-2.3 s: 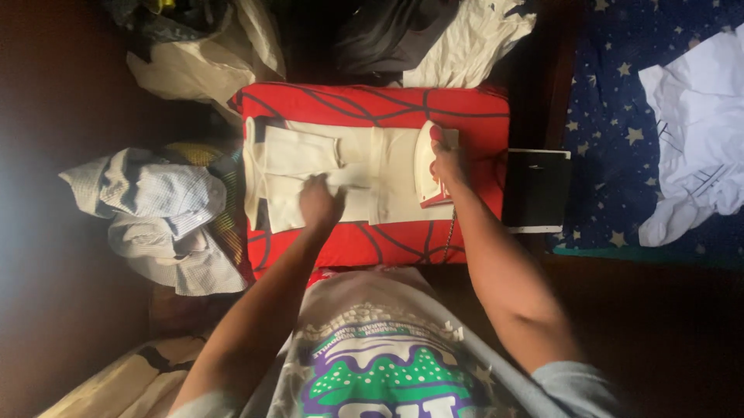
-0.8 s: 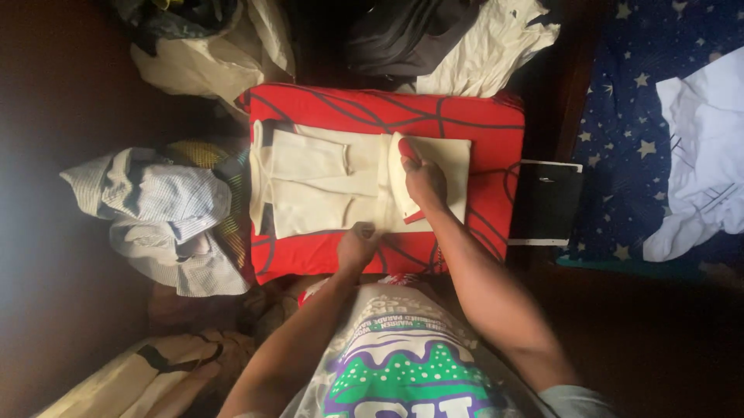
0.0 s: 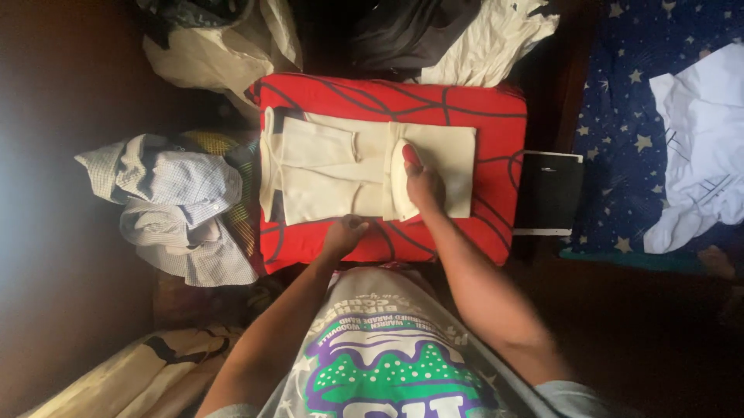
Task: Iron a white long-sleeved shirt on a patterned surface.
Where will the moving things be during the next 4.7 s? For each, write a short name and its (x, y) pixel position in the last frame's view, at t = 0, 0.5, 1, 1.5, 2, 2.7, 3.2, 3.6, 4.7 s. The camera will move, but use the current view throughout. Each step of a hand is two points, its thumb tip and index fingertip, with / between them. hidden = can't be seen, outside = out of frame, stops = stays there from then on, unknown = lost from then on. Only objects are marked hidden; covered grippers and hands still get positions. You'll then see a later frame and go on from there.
white and red clothes iron: (407, 180) (406, 200) (397, 210) (423, 221) (434, 223) (409, 237) (418, 206) (419, 174) (432, 156)
left hand: (366, 223)/(360, 219) (365, 224)/(359, 223) (368, 211)/(365, 212) (383, 202)/(377, 198) (377, 215)/(375, 201) (359, 211)/(357, 202) (380, 224)/(381, 210) (387, 247)/(387, 216) (393, 251)/(389, 219)
right hand: (409, 161)/(420, 172) (406, 185)/(414, 193) (394, 200)/(405, 202) (421, 212)/(432, 204) (430, 210)/(436, 217) (392, 232)/(405, 230) (405, 201)/(420, 203) (400, 178)/(414, 173) (423, 139)/(429, 134)

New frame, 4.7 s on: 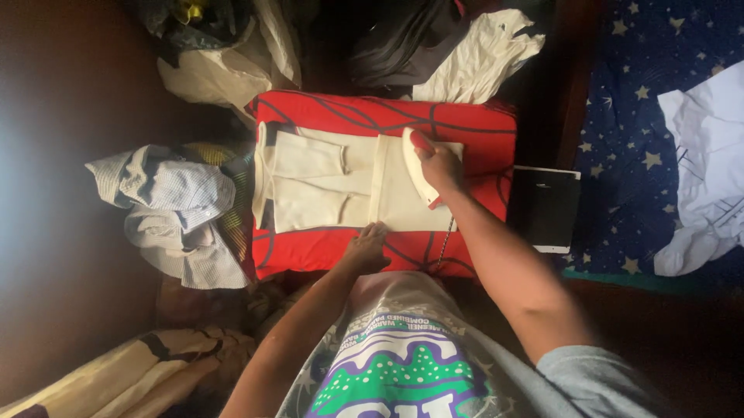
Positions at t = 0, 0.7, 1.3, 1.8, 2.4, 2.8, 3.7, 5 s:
white and red clothes iron: (424, 167) (469, 184) (467, 191) (458, 200) (452, 235) (424, 218) (391, 227) (393, 207)
left hand: (387, 260)/(385, 229) (389, 266)/(386, 231) (388, 265)/(383, 231) (385, 264)/(385, 230) (378, 263)/(383, 233) (373, 262)/(381, 232) (332, 229)/(327, 217) (330, 238)/(313, 210)
right hand: (415, 150)/(422, 147) (472, 174)/(474, 169) (474, 169)/(482, 184) (465, 178)/(477, 179) (460, 222)/(458, 235) (424, 205)/(428, 214) (384, 216)/(398, 219) (390, 190)/(396, 207)

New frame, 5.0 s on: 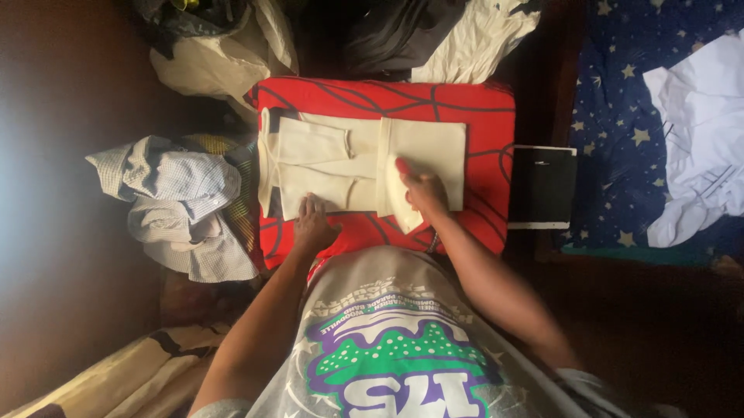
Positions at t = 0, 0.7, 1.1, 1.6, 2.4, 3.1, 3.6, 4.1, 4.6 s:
white and red clothes iron: (403, 193) (412, 179) (437, 167) (462, 181) (448, 223) (479, 228) (478, 228) (476, 218) (476, 218)
left hand: (340, 227)/(321, 201) (388, 238)/(382, 204) (385, 238)/(380, 207) (385, 241)/(380, 210) (384, 243)/(382, 211) (383, 239)/(380, 209) (383, 236)/(378, 211) (392, 231)/(376, 207) (408, 230)/(393, 199)
right hand: (400, 176)/(407, 193) (410, 169)/(415, 175) (438, 151)/(443, 153) (467, 171)/(471, 180) (454, 220)/(455, 219) (488, 219)/(487, 227) (489, 222)/(502, 219) (438, 195)/(449, 188) (433, 195)/(440, 197)

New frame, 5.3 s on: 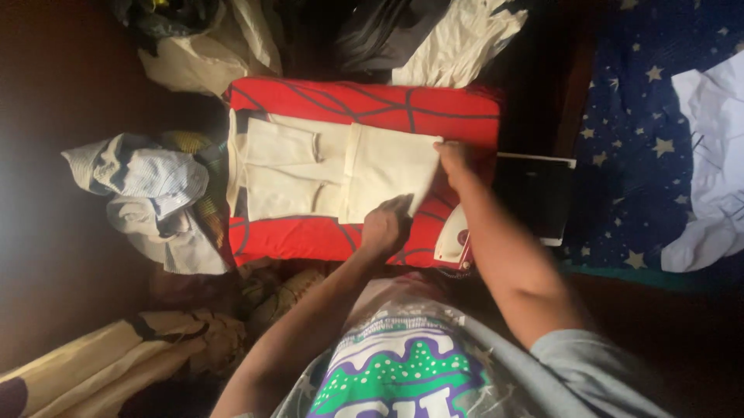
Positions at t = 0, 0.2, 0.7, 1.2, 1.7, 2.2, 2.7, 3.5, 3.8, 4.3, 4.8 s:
folded white long-sleeved shirt: (337, 171) (341, 171) (321, 165) (292, 172) (301, 171) (319, 172) (323, 177) (345, 191) (349, 187) (356, 179) (356, 179)
left hand: (407, 214)/(409, 193) (408, 222)/(412, 199) (362, 217)/(359, 192) (268, 211)/(274, 208) (265, 212)/(272, 211) (267, 198)/(259, 205) (292, 208)/(289, 205) (301, 184)/(289, 181) (310, 163)/(313, 164) (299, 144)/(283, 136) (317, 214)/(307, 221)
right hand: (436, 139)/(441, 139) (445, 141)/(450, 139) (417, 110)/(423, 113) (276, 115)/(287, 122) (271, 128)/(289, 132) (363, 209)/(381, 204) (358, 205)/(362, 197) (385, 176)/(403, 169) (380, 159)/(385, 153) (432, 149)/(450, 141) (464, 236)/(485, 239)

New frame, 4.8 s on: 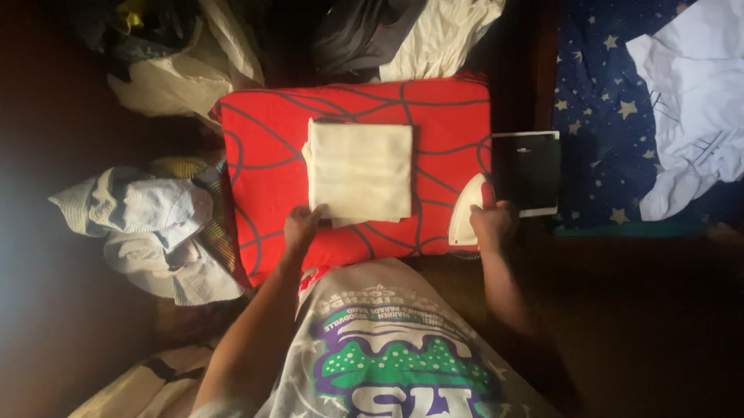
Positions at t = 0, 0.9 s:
white and red clothes iron: (471, 212) (373, 195)
right hand: (473, 207)/(493, 207) (364, 198)/(385, 192)

